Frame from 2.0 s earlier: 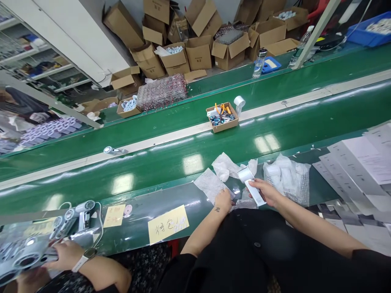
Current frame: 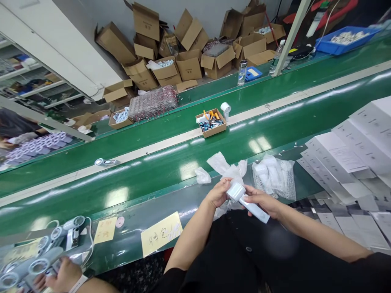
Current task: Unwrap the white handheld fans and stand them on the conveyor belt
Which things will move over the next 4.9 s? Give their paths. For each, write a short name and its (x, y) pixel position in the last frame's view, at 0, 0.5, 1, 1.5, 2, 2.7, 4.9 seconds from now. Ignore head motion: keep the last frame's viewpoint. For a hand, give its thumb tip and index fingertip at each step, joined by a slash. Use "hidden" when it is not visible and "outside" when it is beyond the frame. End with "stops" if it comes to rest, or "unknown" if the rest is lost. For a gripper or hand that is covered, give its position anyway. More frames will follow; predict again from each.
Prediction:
white handheld fan: (247, 203) (250, 203) (254, 206) (256, 205) (254, 200) (259, 204) (276, 171)
bubble wrap sleeve: (224, 205) (226, 204) (231, 193) (227, 187) (232, 178) (233, 192) (277, 173)
left hand: (230, 181)/(235, 182) (230, 186)/(232, 186) (229, 197)/(232, 195) (235, 201)/(237, 197) (235, 187)/(236, 185) (243, 197)/(246, 192) (205, 189)/(198, 187)
right hand: (244, 199)/(238, 187) (249, 201)/(242, 193) (249, 197)/(248, 191) (251, 197)/(253, 196) (250, 190)/(254, 191) (255, 195)/(258, 196) (242, 199)/(236, 193)

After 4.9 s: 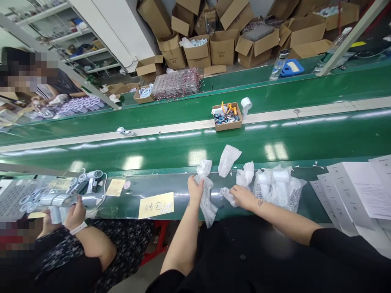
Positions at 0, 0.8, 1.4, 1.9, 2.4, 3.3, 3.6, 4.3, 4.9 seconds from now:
white handheld fan: hidden hidden hidden hidden (137, 191) (165, 185) (210, 185) (267, 168) (256, 174)
bubble wrap sleeve: (229, 160) (229, 160) (229, 160) (229, 160) (229, 160) (229, 160) (229, 160) (245, 151) (225, 149)
bubble wrap sleeve: (246, 174) (246, 174) (246, 174) (243, 174) (220, 182) (216, 187) hidden hidden hidden
bubble wrap sleeve: (207, 203) (205, 209) (207, 205) (216, 200) (222, 205) (219, 204) hidden hidden hidden
bubble wrap sleeve: (229, 196) (228, 193) (218, 197) (217, 189) hidden hidden hidden hidden hidden
left hand: (202, 180)/(196, 176) (211, 197)/(209, 193) (210, 198)/(208, 199) (210, 191)/(208, 187) (216, 191)/(214, 186) (175, 184)/(173, 192) (214, 191)/(215, 197) (233, 149)/(237, 150) (216, 161)/(219, 160)
right hand: (235, 202)/(230, 194) (223, 187)/(223, 184) (225, 181)/(225, 184) (248, 171)/(247, 157) (221, 189)/(220, 183) (224, 187)/(223, 180) (220, 176)/(216, 179) (268, 174)/(265, 170) (257, 178)/(257, 178)

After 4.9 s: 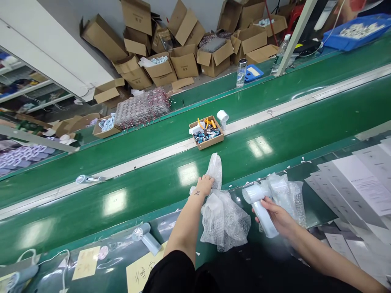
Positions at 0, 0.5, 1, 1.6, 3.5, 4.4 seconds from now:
white handheld fan: (260, 209) (259, 217) (257, 230) (287, 268) (246, 202) hidden
white handheld fan: (147, 238) (147, 238) (147, 238) (147, 238) hidden (247, 200)
bubble wrap sleeve: (214, 170) (210, 171) (230, 207) (245, 223) (252, 212) hidden
bubble wrap sleeve: (196, 196) (196, 196) (196, 196) (196, 196) (196, 196) (208, 201)
left hand: (208, 186)/(212, 183) (207, 184)/(209, 185) (231, 203)/(231, 205) (249, 231)/(251, 228) unknown
right hand: (259, 201)/(258, 199) (257, 205)/(255, 202) (251, 214)/(245, 204) (269, 233)/(261, 212) (248, 205)/(250, 187) (242, 220)/(235, 207)

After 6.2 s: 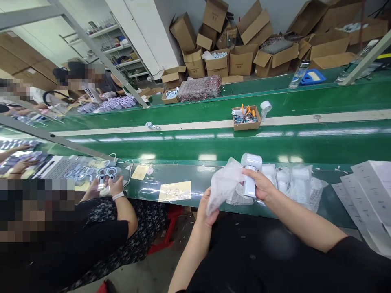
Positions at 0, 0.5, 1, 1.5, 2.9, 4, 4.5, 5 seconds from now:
white handheld fan: (250, 173) (250, 179) (239, 205) (246, 204) (255, 209) (273, 195) (282, 176) (284, 178)
white handheld fan: hidden hidden hidden hidden (163, 176) (163, 176) (201, 178) (236, 180)
bubble wrap sleeve: hidden (219, 184) (222, 187) (226, 191) (230, 189) (266, 190) (282, 179) (285, 181)
bubble wrap sleeve: hidden hidden hidden hidden (236, 177) (236, 177) (236, 177) (224, 178)
right hand: (241, 172)/(242, 168) (240, 172)/(243, 172) (243, 213)/(229, 188) (244, 210)/(238, 186) (251, 204)/(250, 195) (272, 195)/(268, 188) (276, 179)/(284, 169) (234, 172)/(234, 172)

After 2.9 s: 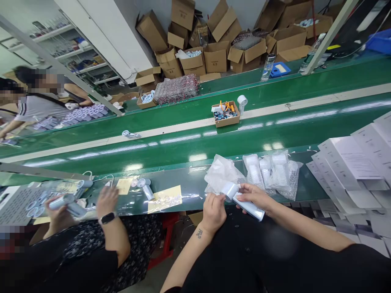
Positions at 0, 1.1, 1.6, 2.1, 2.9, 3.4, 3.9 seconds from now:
white handheld fan: (242, 200) (256, 184) (264, 165) stops
white handheld fan: (145, 187) (145, 187) (188, 181) (223, 176) (239, 196) (241, 196) (256, 193)
bubble wrap sleeve: (217, 186) (250, 181) (264, 167) (267, 169) stops
bubble wrap sleeve: (225, 169) (225, 169) (225, 169) (211, 176) (221, 183) (229, 176) (252, 187)
left hand: (220, 197)/(224, 195) (278, 210)/(280, 215) unknown
right hand: (237, 197)/(236, 188) (255, 184)/(252, 178) (259, 168)/(265, 158) (219, 169)/(220, 168) (231, 187)/(231, 185) (240, 182)/(245, 187) (272, 189)/(266, 196)

